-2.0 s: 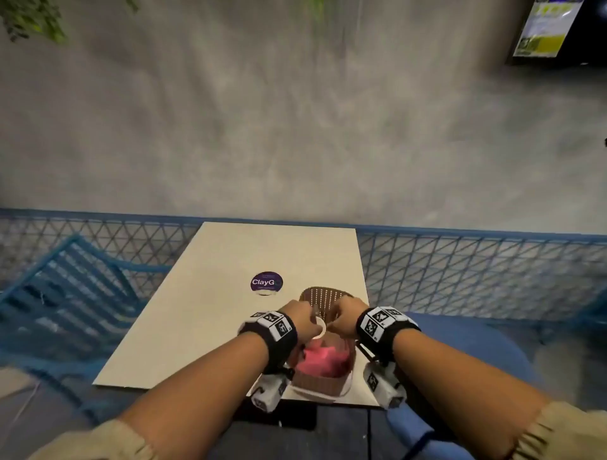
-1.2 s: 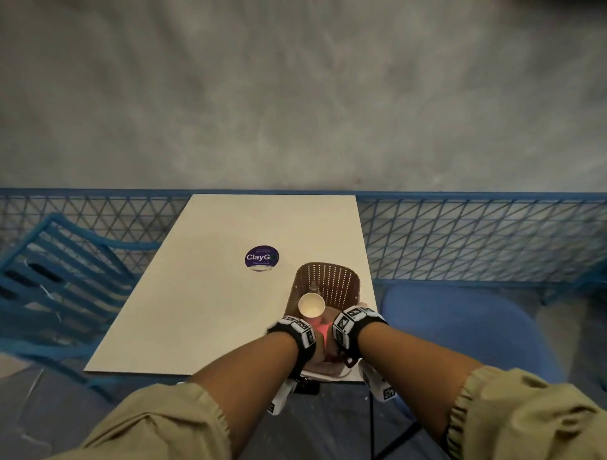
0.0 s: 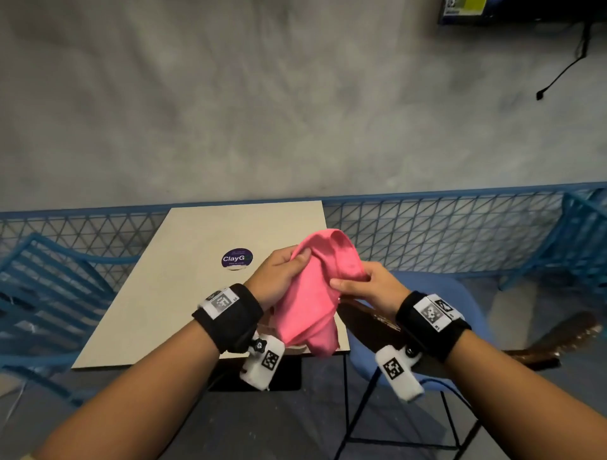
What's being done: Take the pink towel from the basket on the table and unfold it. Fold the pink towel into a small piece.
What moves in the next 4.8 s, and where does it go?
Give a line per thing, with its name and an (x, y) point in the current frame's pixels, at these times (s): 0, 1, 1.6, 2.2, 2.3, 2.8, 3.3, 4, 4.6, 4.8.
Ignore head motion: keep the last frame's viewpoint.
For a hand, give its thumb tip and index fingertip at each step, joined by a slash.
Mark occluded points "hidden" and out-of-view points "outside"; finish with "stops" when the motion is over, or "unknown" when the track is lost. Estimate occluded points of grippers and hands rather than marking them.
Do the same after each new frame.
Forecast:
pink towel: (316, 292) (415, 327) (390, 302) (330, 251) (323, 245) (303, 270) (259, 238) (266, 179) (275, 212) (271, 201)
left hand: (311, 253)/(316, 267) (418, 310)/(396, 300) (361, 258)/(374, 270) (236, 196)/(241, 216) (225, 185)/(223, 213) (241, 239)/(225, 204) (179, 226)/(164, 186) (137, 173)/(140, 167) (144, 195)/(175, 203) (147, 187)/(155, 193)
right hand: (332, 289)/(326, 277) (401, 264)/(405, 276) (375, 293)/(370, 253) (412, 223)/(395, 225) (411, 208)/(392, 207) (356, 238)/(353, 186) (364, 188)/(371, 118) (402, 157)/(409, 168) (419, 194)/(399, 202) (400, 184)/(390, 187)

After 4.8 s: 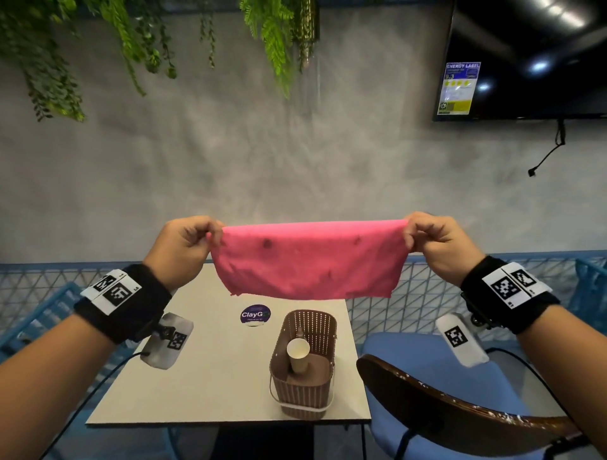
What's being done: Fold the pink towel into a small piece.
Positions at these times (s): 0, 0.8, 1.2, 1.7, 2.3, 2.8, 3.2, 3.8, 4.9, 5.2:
pink towel: (311, 258) (314, 305) (306, 301) (313, 337) (329, 351) (363, 344) (388, 346) (373, 337) (447, 356) (481, 358)
left hand: (210, 245)/(220, 250) (227, 288)/(240, 290) (245, 291)/(245, 288) (301, 301)/(306, 292) (320, 276)/(324, 277) (351, 303)/(355, 297) (385, 335)/(374, 301) (360, 302)/(361, 304) (443, 334)/(435, 326) (476, 338)/(463, 321)
right hand: (413, 247)/(405, 249) (391, 259)/(390, 260) (370, 273)/(365, 268) (323, 304)/(316, 290) (310, 325)/(320, 297) (369, 318)/(362, 294) (385, 314)/(382, 286) (397, 361)/(383, 340) (458, 355)/(445, 348) (489, 354)/(472, 354)

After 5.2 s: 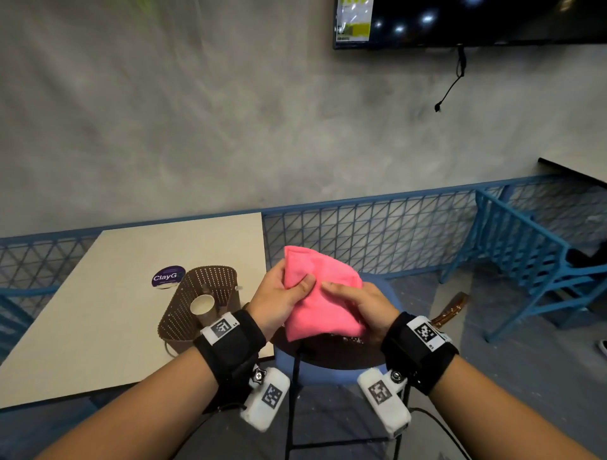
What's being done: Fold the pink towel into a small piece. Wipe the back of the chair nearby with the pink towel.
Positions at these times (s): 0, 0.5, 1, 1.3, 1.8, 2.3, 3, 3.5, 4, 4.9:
pink towel: (320, 294) (342, 288) (340, 293) (302, 288) (258, 309) (280, 327) (272, 326) (279, 331) (272, 322) (268, 325)
left hand: (314, 277)/(310, 261) (330, 286)/(326, 273) (291, 284)/(296, 292) (245, 315)/(257, 302) (245, 304)/(252, 314) (258, 315)/(256, 306) (253, 343)/(258, 299) (249, 331)/(258, 301) (244, 332)/(254, 321) (237, 331)/(258, 315)
right hand: (320, 290)/(319, 290) (342, 295)/(341, 288) (350, 309)/(345, 310) (320, 310)/(309, 313) (259, 327)/(262, 323) (281, 357)/(272, 335) (275, 351)/(261, 317) (293, 342)/(284, 335) (277, 346)/(266, 326) (280, 346)/(268, 317)

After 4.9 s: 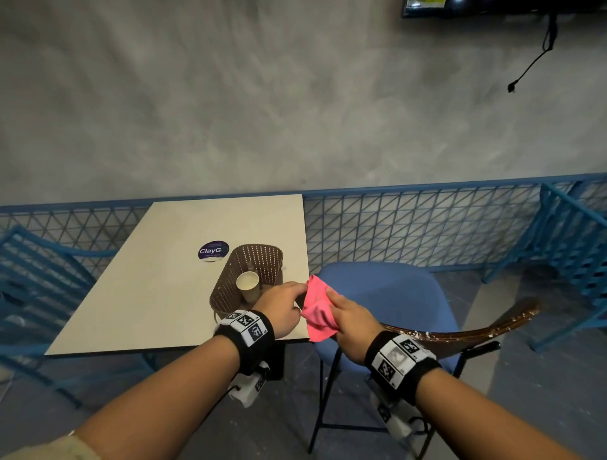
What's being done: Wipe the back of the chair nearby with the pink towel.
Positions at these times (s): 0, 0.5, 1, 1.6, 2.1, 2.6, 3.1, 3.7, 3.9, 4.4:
pink towel: (320, 309) (352, 321) (344, 318) (400, 285) (378, 329) (377, 332) (347, 317) (362, 289) (342, 286) (342, 322)
left hand: (292, 312)/(311, 298) (291, 308)/(311, 289) (319, 322)/(326, 284) (352, 318)/(354, 310) (345, 327)/(349, 328) (342, 316)/(338, 308) (328, 297)/(335, 287) (335, 304)/(329, 295) (315, 297)/(311, 286) (317, 295)/(310, 296)
right hand: (332, 331)/(320, 301) (364, 332)/(359, 329) (356, 347)/(335, 314) (414, 302)/(401, 293) (391, 357)/(374, 340) (397, 342)/(380, 334) (359, 338)/(348, 304) (379, 301)/(363, 289) (362, 304)/(347, 286) (363, 347)/(337, 318)

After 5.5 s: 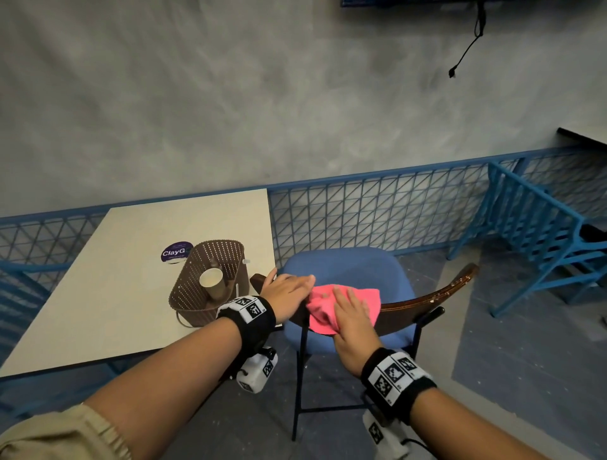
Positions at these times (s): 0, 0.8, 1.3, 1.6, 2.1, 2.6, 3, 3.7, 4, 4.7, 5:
pink towel: (341, 307) (388, 285) (308, 297) (281, 286) (350, 310) (271, 293) (293, 301) (324, 307) (317, 308) (292, 300) (273, 291)
left hand: (312, 280)/(315, 284) (288, 285)/(289, 287) (268, 278)/(272, 277) (268, 269)/(269, 276) (274, 282)/(272, 279) (268, 269)/(268, 284) (281, 281)/(272, 287) (288, 286)/(272, 288) (287, 285)/(270, 287) (273, 280)/(273, 279) (263, 273)/(269, 276)
right hand: (341, 328)/(329, 287) (401, 309)/(369, 285) (306, 318)/(290, 284) (275, 311)/(259, 276) (351, 319)/(334, 307) (275, 308)/(265, 281) (314, 320)/(285, 288) (326, 329)/(306, 299) (330, 328)/(309, 301) (300, 318)/(286, 289) (287, 313)/(269, 280)

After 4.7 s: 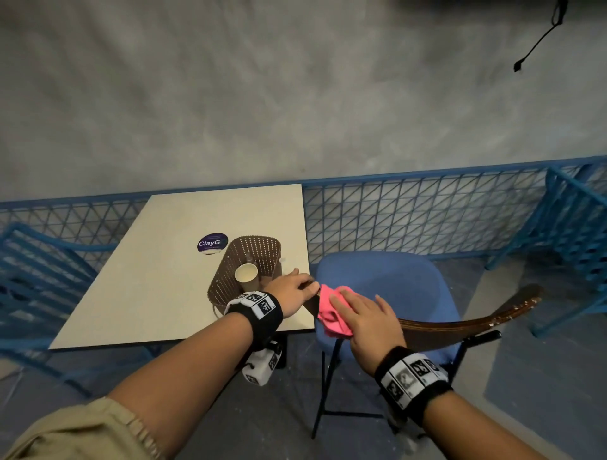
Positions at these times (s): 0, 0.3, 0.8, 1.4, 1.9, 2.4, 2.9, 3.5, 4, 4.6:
pink towel: (336, 309) (315, 297) (384, 327) (445, 325) (482, 318) (466, 325) (505, 308) (510, 316) (426, 317) (488, 315)
left hand: (314, 284)/(313, 283) (304, 277)/(308, 279) (374, 299)/(358, 316) (441, 321)/(400, 333) (444, 323)/(397, 336) (444, 325)/(396, 337) (443, 322)/(398, 337) (440, 322)/(399, 334) (418, 308)/(413, 298) (432, 320)/(408, 313)
right hand: (344, 329)/(329, 296) (329, 322)/(311, 285) (403, 342)/(379, 311) (457, 340)/(437, 317) (495, 321)/(473, 305) (474, 357)/(453, 315) (501, 323)/(486, 315) (511, 333)/(503, 320) (425, 325)/(427, 332) (489, 327)/(469, 317)

